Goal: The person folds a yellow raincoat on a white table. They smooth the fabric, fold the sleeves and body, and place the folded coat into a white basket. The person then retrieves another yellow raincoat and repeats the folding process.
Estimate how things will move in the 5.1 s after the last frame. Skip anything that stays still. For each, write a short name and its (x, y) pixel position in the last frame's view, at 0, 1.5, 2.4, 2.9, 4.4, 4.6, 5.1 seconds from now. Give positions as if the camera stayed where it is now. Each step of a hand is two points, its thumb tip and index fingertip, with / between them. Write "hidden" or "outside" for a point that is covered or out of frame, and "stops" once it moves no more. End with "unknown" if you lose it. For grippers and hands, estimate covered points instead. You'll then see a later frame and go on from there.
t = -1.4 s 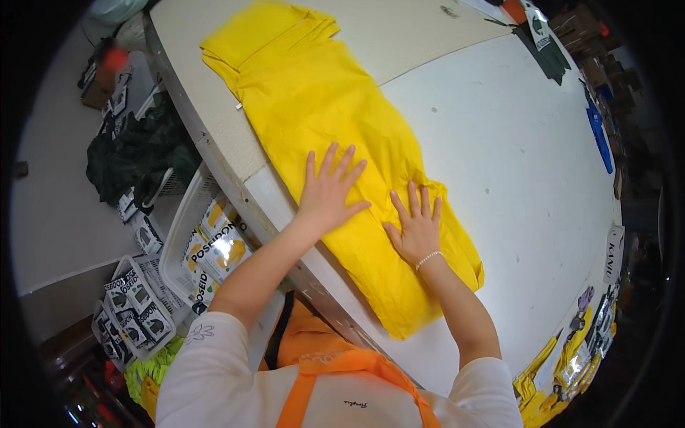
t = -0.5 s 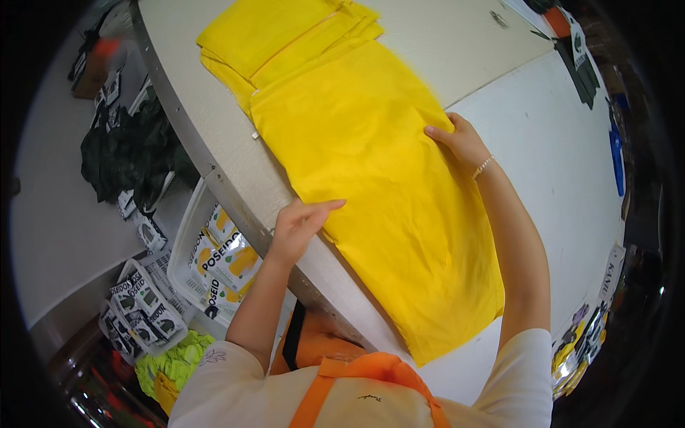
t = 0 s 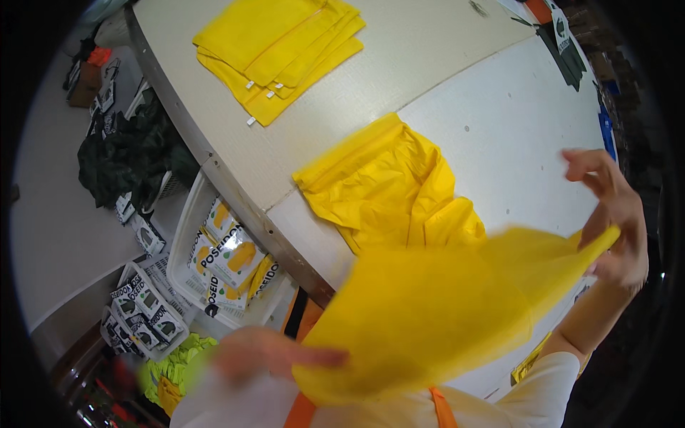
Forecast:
yellow raincoat: (417, 273) (396, 226) (402, 237) (408, 273) (423, 282) (419, 281) (429, 304)
left hand: (254, 345)/(338, 299) (302, 192)/(295, 185) (390, 201)/(407, 167) (388, 241)/(403, 207) (422, 208)/(437, 180) (434, 295)/(452, 268) (433, 309)/(449, 284)
right hand: (553, 224)/(549, 182) (427, 131)/(435, 132) (421, 178)/(437, 155) (457, 305)/(470, 292) (406, 331)/(432, 315) (445, 338)/(464, 335) (454, 359)/(477, 344)

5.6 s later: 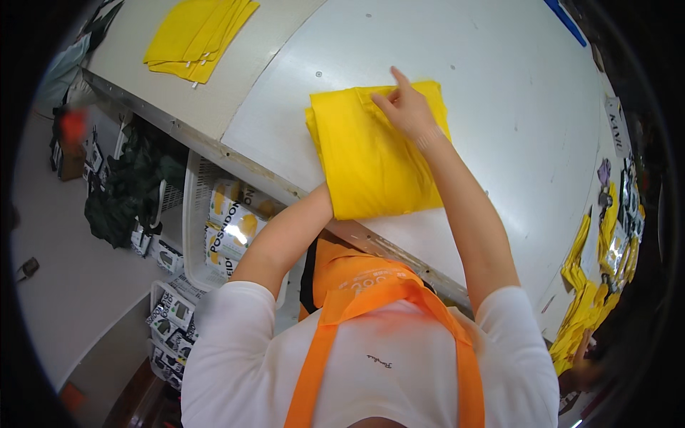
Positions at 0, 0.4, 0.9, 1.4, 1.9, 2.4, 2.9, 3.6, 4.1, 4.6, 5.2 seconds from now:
yellow raincoat: (377, 152) (397, 156) (402, 161) (389, 162) (443, 144) (426, 185) (420, 183) (415, 191) (405, 208) (377, 165) (314, 81)
left hand: (382, 145)/(390, 135) (393, 152)/(403, 149) (374, 135)/(368, 98) (346, 109)/(327, 94) (383, 118)/(385, 104) (370, 223)/(375, 204) unknown
right hand: (381, 97)/(399, 85) (443, 166)/(444, 177) (441, 150)/(464, 126) (441, 114)/(456, 106) (512, 173)/(504, 157) (448, 235)/(451, 227) (457, 184)/(477, 175) (455, 180)/(486, 174) (441, 222)/(462, 208) (401, 173)/(438, 151) (319, 118)/(317, 77)

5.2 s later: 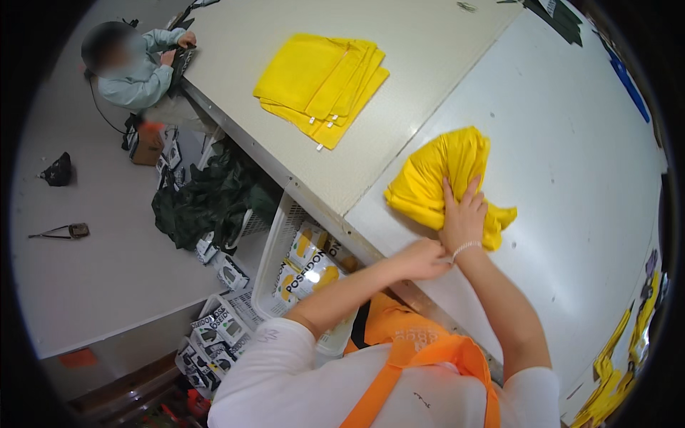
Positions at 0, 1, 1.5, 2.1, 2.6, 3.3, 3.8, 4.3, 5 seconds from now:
yellow raincoat: (444, 182) (531, 330) (492, 335) (512, 295) (515, 297) (481, 329) (521, 305) (517, 278) (503, 280)
yellow zippered pouch: (307, 77) (511, 238) (523, 248) (545, 249) (549, 267) (522, 282) (569, 291) (556, 257) (549, 260)
left hand: (444, 266)/(445, 258) (481, 259)/(488, 253) (508, 256)/(504, 253) (489, 271)/(480, 267) (497, 306)/(481, 303) (532, 316)/(533, 310) (501, 296)/(512, 274) (500, 283)/(503, 270) (499, 286)/(502, 275)
right hand: (441, 218)/(449, 180) (519, 342)/(535, 333) (476, 369)/(499, 344) (505, 314)/(520, 294) (512, 304)/(524, 295) (500, 303)/(510, 289) (559, 284)/(571, 273) (543, 278)/(541, 276) (533, 249)/(534, 244)

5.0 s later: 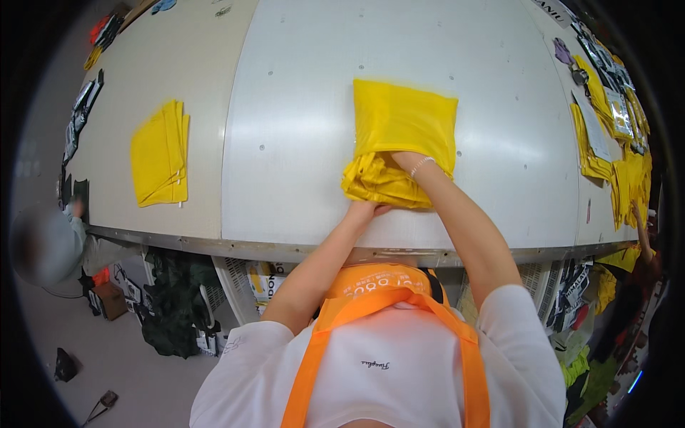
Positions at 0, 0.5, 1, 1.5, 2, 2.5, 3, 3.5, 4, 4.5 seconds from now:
yellow raincoat: (383, 180) (374, 183) (398, 166) (431, 163) (438, 155) (466, 160) hidden hidden hidden hidden
yellow zippered pouch: (405, 126) (399, 128) (407, 121) (433, 127) (453, 141) (455, 150) (452, 157) (451, 150) (460, 166) (439, 209)
left hand: (387, 186)/(386, 176) (381, 187)/(381, 180) (380, 188)/(381, 177) (428, 186)/(450, 158) (442, 185)/(475, 167) (439, 175)/(468, 160) (456, 190)/(468, 183) (460, 172)/(472, 159) (440, 218)/(461, 193) (450, 225)/(469, 189)
right hand: (384, 131)/(386, 126) (375, 150)/(382, 147) (400, 222)/(402, 214) (428, 187)/(421, 189) (444, 193)/(442, 197) (440, 192)/(445, 192) (436, 222)/(437, 218) (441, 217)/(439, 216) (447, 229)/(446, 227) (472, 228)/(476, 223)

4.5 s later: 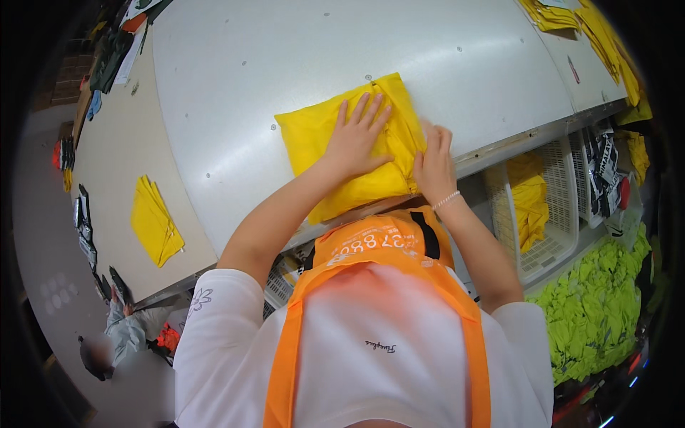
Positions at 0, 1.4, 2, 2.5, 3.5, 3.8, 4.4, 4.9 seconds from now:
yellow zippered pouch: (348, 148) (357, 152) (353, 146) (388, 143) (323, 330) (343, 294) hidden hidden
left hand: (392, 154)/(389, 108) (357, 84)/(354, 95) (362, 85)/(358, 97) (360, 116)/(341, 102) (342, 334)/(335, 339) (363, 261)/(343, 254) (547, 112)/(552, 91) (531, 91)/(524, 79)
right hand: (414, 146)/(418, 138) (369, 87)/(370, 87) (411, 161)/(409, 158) (457, 133)/(438, 133) (380, 295)/(374, 284) (463, 234)/(464, 231) (515, 219)/(513, 222) (517, 185)/(517, 187)

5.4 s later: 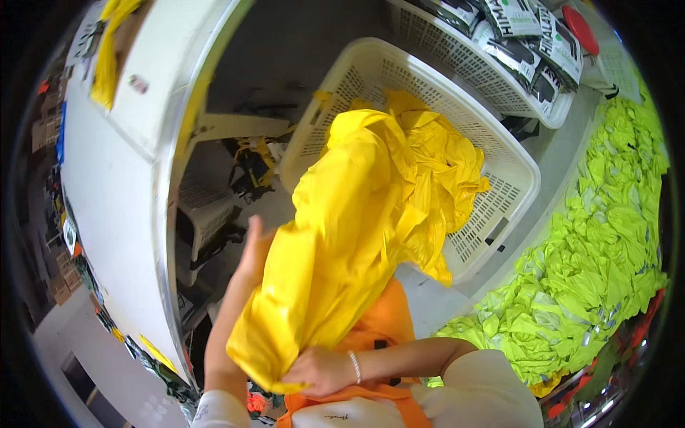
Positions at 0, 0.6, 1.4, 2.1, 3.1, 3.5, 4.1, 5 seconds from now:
yellow raincoat: (337, 235) (219, 333) (142, 419) outside outside outside (103, 288) (126, 271)
left hand: (264, 229)/(285, 218) outside/(155, 413) (154, 392)/(141, 379) outside outside outside (84, 301)/(84, 303) (137, 291)/(146, 285)
right hand: (299, 386)/(280, 376) (360, 263)/(353, 259) (178, 405)/(156, 410) (145, 405)/(145, 390) unknown

